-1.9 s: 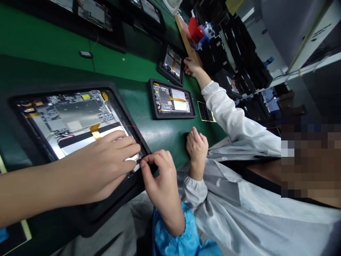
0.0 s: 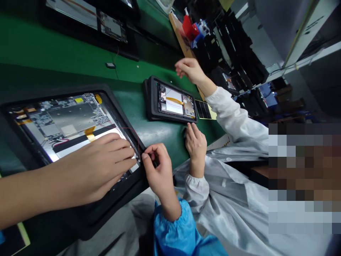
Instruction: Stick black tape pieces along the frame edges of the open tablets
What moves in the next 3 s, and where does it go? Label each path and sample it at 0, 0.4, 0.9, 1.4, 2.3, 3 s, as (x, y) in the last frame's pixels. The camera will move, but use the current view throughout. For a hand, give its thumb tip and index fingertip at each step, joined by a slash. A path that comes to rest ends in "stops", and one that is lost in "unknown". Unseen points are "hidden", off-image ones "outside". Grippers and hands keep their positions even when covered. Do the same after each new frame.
thin dark wire: (137, 139) (107, 176) (104, 178) (105, 178) (102, 178) hidden
left hand: (125, 167)/(127, 173) (135, 151)/(137, 157) (132, 150)/(132, 156) (130, 154)/(127, 158) (128, 154)/(122, 161) (135, 163)/(132, 161)
right hand: (149, 151)/(144, 155) (147, 163)/(141, 160) (141, 159)/(137, 162) (141, 159)/(136, 165) (131, 162)/(126, 170) (143, 162)/(137, 167)

